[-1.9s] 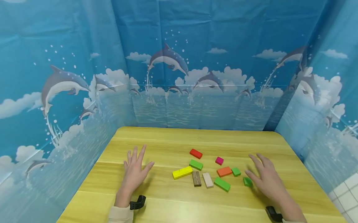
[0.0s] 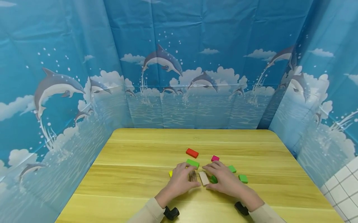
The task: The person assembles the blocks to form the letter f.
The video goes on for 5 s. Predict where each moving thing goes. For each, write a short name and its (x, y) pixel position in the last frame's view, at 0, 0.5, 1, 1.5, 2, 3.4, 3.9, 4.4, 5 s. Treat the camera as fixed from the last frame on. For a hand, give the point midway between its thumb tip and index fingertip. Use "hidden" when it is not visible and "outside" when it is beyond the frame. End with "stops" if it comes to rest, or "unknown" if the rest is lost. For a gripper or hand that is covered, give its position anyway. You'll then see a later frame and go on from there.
pale wooden block: (204, 179) (204, 179) (203, 178) (202, 176) (198, 177) (186, 189) stops
left hand: (205, 176) (208, 178) (208, 179) (206, 176) (203, 179) (191, 191) (190, 192) (190, 191) (191, 187)
right hand: (209, 177) (209, 178) (207, 179) (206, 176) (202, 179) (191, 191) (192, 191) (196, 186) (196, 173)

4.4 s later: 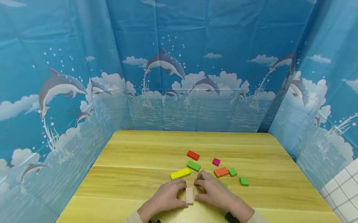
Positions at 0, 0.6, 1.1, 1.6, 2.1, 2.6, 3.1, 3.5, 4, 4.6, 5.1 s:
long yellow block: (180, 173) (180, 173) (180, 173) (180, 173) (180, 173) (182, 171) (185, 168) (189, 166) (192, 170) (191, 176) (190, 176)
left hand: (194, 196) (195, 192) (195, 193) (195, 193) (195, 193) (195, 193) (195, 193) (194, 192) (191, 184) stops
right hand: (200, 191) (199, 178) (192, 169) (190, 172) (191, 173) (192, 171) (192, 167) (195, 161) (196, 162) (195, 166) (191, 171)

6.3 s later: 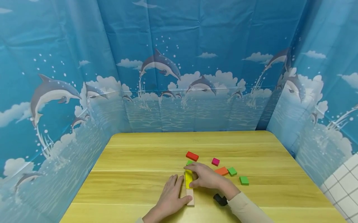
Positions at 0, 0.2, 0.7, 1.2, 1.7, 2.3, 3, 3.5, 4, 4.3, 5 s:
dark brown wooden block: (201, 181) (201, 181) (201, 181) (201, 178) (202, 177) (201, 176) (198, 172) (195, 166) (191, 164) stops
green rectangular block: (190, 163) (190, 163) (190, 163) (190, 163) (190, 163) (190, 163) (190, 164) (185, 161) (181, 161) stops
right hand: (192, 175) (194, 170) (203, 167) (204, 176) (206, 181) (204, 179) (202, 171) (198, 165) (193, 163) stops

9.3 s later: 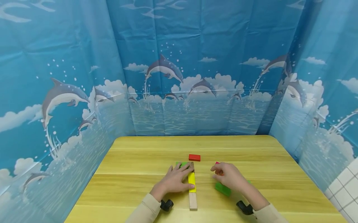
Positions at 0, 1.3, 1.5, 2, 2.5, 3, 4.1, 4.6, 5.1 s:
green rectangular block: (223, 189) (221, 188) (221, 188) (216, 182) (210, 174) (206, 169) (200, 165) stops
right hand: (217, 174) (227, 192) (226, 192) (220, 183) (214, 175) (210, 170) (204, 166) (203, 165) (204, 162)

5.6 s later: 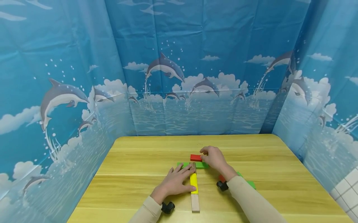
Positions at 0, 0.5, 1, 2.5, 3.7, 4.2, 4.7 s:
right hand: (205, 155) (202, 156) (203, 157) (200, 148) (195, 150) (194, 152) (194, 154)

